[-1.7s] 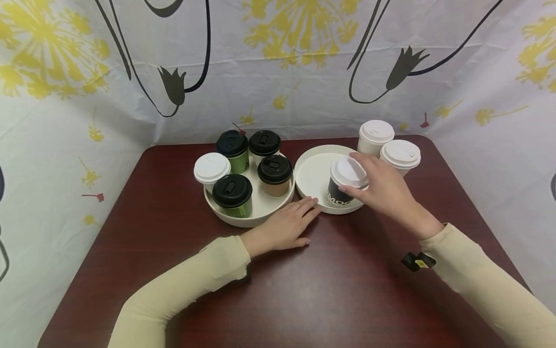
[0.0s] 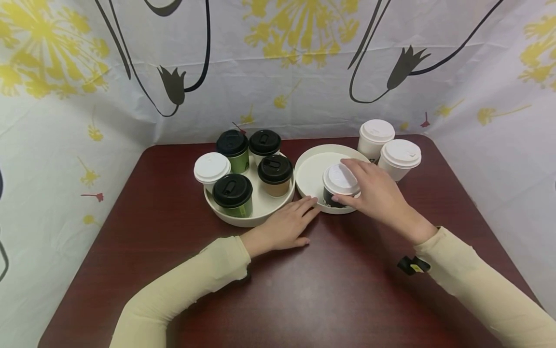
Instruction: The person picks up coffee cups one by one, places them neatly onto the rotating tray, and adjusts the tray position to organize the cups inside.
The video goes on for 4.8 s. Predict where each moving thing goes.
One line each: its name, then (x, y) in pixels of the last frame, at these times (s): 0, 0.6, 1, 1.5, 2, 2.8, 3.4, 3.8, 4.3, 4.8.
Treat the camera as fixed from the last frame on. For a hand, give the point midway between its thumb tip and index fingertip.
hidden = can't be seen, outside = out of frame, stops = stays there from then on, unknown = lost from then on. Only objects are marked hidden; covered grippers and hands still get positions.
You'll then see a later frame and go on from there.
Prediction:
dark gray coffee cup with white lid: (339, 185) (339, 185) (339, 185) (333, 184) (326, 182) (315, 175) (310, 169) (309, 163) (309, 157) (310, 157)
right hand: (344, 179) (365, 193) (366, 210) (363, 216) (358, 222) (368, 215) (358, 222) (350, 228) (360, 220) (362, 219)

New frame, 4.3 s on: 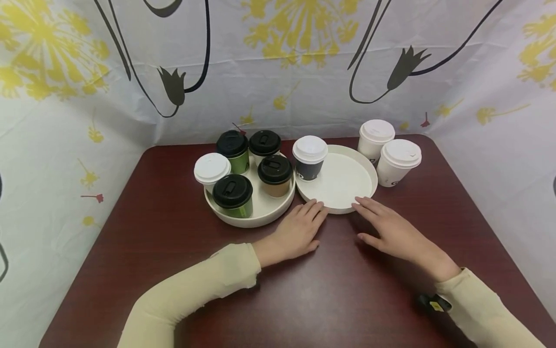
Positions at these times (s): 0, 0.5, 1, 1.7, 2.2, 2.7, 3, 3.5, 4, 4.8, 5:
white coffee cup with black lettering: (398, 162) (398, 162) (398, 162) (396, 163) (396, 162) (395, 163) (395, 162) (399, 159) (399, 155) (368, 163) (358, 169)
right hand: (360, 220) (362, 219) (381, 190) (405, 153) (403, 152) (403, 152) (404, 151) (410, 147) (409, 144) (378, 155) (368, 162)

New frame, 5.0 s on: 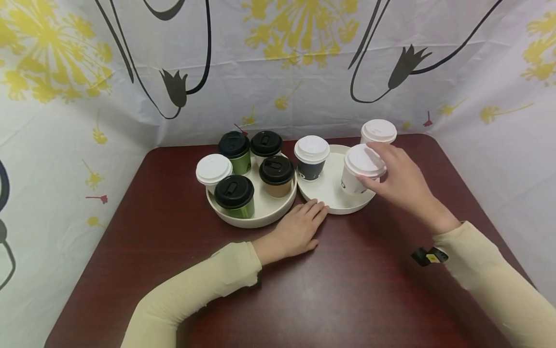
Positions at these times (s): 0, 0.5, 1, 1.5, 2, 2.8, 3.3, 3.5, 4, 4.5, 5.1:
dark gray coffee cup with white lid: (312, 158) (312, 158) (312, 158) (312, 158) (312, 158) (312, 158) (312, 158) (313, 155) (316, 150) (323, 145) (328, 143)
white coffee cup with black lettering: (360, 169) (351, 178) (346, 183) (345, 184) (345, 184) (346, 184) (346, 184) (343, 184) (336, 183) (326, 181) (321, 177)
right hand: (369, 162) (358, 171) (353, 177) (352, 179) (352, 179) (378, 176) (385, 192) (385, 196) (383, 206) (375, 214) (379, 209)

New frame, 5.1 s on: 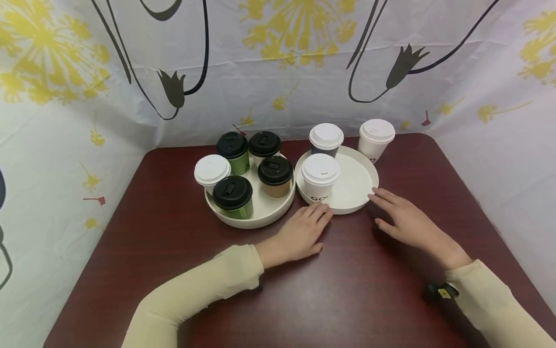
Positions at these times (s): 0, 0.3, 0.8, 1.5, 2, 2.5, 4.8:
dark gray coffee cup with white lid: (326, 143) (331, 142) (338, 142) (343, 143) stops
white coffee cup with black lettering: (320, 177) (315, 173) (313, 169) (311, 164) stops
left hand: (333, 228) (325, 223) (320, 218) (330, 224) stops
right hand: (377, 209) (378, 207) (375, 211) (369, 216) (369, 213) (376, 181) (381, 128)

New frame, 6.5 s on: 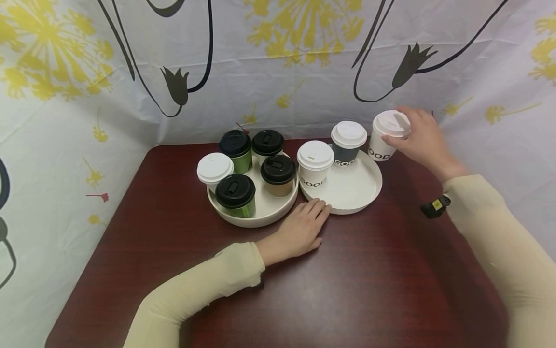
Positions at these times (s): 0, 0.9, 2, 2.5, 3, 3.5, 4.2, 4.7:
white coffee cup with black lettering: (387, 135) (380, 150) (363, 177) (362, 181) stops
right hand: (396, 123) (390, 140) (372, 169) (371, 175) stops

